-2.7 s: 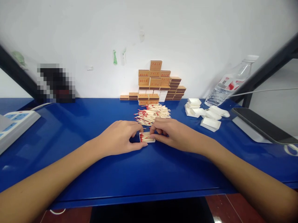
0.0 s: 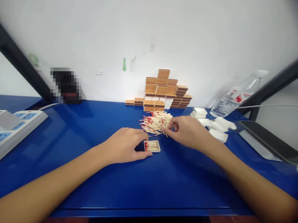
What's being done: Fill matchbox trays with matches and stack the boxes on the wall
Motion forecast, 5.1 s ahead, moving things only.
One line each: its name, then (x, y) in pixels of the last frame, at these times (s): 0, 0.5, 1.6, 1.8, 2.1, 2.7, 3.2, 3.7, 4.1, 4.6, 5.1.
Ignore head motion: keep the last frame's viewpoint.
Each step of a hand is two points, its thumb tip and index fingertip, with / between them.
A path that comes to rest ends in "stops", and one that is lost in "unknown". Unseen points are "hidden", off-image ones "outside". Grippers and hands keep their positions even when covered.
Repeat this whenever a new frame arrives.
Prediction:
red-tipped match: (159, 134) (162, 135) (153, 145) (154, 146) (153, 146) hidden hidden hidden hidden hidden hidden
left hand: (151, 153)/(144, 145) (151, 152)/(144, 145) (152, 152)/(142, 147) (152, 152)/(143, 146) (152, 152)/(142, 147) (153, 155)/(146, 148) (155, 157)/(144, 148) (155, 158)/(144, 147) (154, 157)/(145, 147) (153, 156)/(147, 147) (151, 157)/(144, 148)
right hand: (164, 127)/(172, 130) (169, 131)/(173, 135) (160, 146)/(162, 149) (160, 148)/(162, 150) (157, 146)/(161, 148) (155, 149)/(162, 151) (156, 147)/(159, 149) (157, 147)/(159, 149) (156, 147)/(157, 150) (163, 133)/(164, 135) (164, 136)/(167, 139)

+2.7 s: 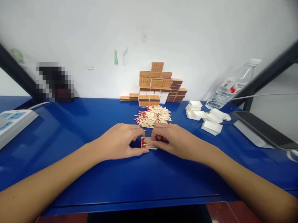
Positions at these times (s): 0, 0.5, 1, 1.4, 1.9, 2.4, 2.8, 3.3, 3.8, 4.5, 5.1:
red-tipped match: hidden hidden hidden hidden (155, 129) (156, 131) (148, 139) hidden hidden hidden hidden
right hand: (150, 143)/(157, 145) (150, 141)/(154, 143) (152, 141)/(154, 143) (151, 141)/(152, 144) (158, 127)/(159, 129) (159, 130)/(162, 133) (153, 140)/(156, 143) (150, 136)/(152, 138) (153, 128)/(156, 131) (167, 122)/(174, 125) (167, 126)/(172, 130)

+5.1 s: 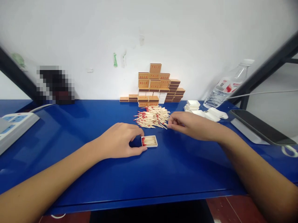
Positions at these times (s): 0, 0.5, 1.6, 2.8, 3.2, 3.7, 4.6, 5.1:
red-tipped match: (164, 125) (149, 140) hidden hidden hidden hidden hidden hidden
red-tipped match: hidden hidden hidden hidden (157, 128) (150, 135) (149, 138) (148, 138)
right hand: (166, 126)/(171, 129) (153, 140)/(157, 141) (161, 124)/(166, 128) (164, 121)/(168, 125) (162, 129)/(165, 131) (157, 133)/(160, 137) (156, 142)/(153, 144) (156, 139)/(154, 143)

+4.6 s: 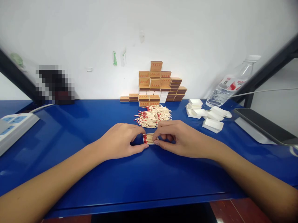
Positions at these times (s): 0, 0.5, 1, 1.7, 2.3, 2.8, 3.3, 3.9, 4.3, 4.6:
white matchbox tray: (150, 139) (150, 139) (152, 138) (150, 129) (145, 120) (146, 121) (145, 121) hidden hidden hidden
brown matchbox sleeve: (182, 89) (182, 89) (182, 89) (195, 87) (168, 104) (160, 116) (156, 120) (150, 120) (139, 108) (120, 95)
left hand: (147, 145)/(142, 140) (147, 145)/(141, 141) (147, 144)/(144, 138) (145, 135)/(144, 128) (142, 127)/(140, 118) (143, 127)/(141, 117) (144, 129)/(143, 118) (146, 130)/(147, 114) (136, 114)/(135, 104) (119, 98)/(118, 97)
right hand: (157, 142)/(155, 145) (157, 139)/(155, 143) (183, 111)/(184, 113) (187, 84)/(190, 89) (172, 97)/(178, 106) (161, 113)/(169, 120) (158, 117)/(167, 127) (149, 134)/(154, 106) (150, 130)/(154, 107) (160, 118)/(157, 112)

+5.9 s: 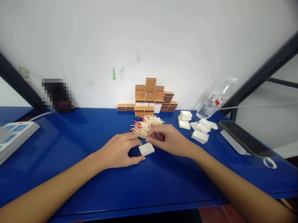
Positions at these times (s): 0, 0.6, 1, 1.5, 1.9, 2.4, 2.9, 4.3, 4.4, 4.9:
white matchbox tray: (147, 149) (145, 147) (143, 143) (142, 144) (143, 145) (143, 145) (141, 146) stops
bunch of red-tipped matches: hidden (145, 120) (146, 120) (145, 138) (142, 142) (142, 143) (140, 144) stops
left hand: (144, 157)/(142, 148) (141, 153)/(142, 147) (139, 148)/(142, 141) (139, 148)/(137, 145) (139, 149)/(139, 143) (140, 149)/(139, 143) (136, 142)/(135, 143) (145, 135)/(141, 142) (142, 135)/(139, 140) (136, 137)/(136, 137)
right hand: (147, 139)/(148, 141) (144, 126)/(147, 127) (147, 126)/(149, 123) (146, 142)/(147, 140) (149, 143)/(150, 140) (148, 143)/(148, 144) (146, 145)/(146, 145) (146, 128)/(147, 133) (148, 126)/(150, 130) (149, 135)/(149, 137)

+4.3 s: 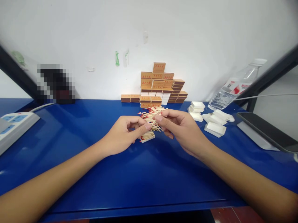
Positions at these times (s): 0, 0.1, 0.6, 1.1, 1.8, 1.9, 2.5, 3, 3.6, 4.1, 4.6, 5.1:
left hand: (154, 125)/(148, 133) (151, 125)/(146, 131) (143, 128)/(142, 129) (146, 143)/(140, 137) (142, 143)/(139, 139) (142, 143)/(139, 139) (146, 143)/(140, 139) (146, 143)/(142, 138) stops
right hand: (156, 116)/(157, 123) (158, 114)/(160, 119) (157, 126)/(157, 128) (151, 133)/(152, 134) (143, 142)/(140, 144) (143, 141)/(139, 145) (149, 129)/(149, 131) (151, 133)/(148, 137) (155, 135)/(156, 137) (155, 134)/(156, 137) (152, 137)/(154, 139) (151, 139)/(156, 142)

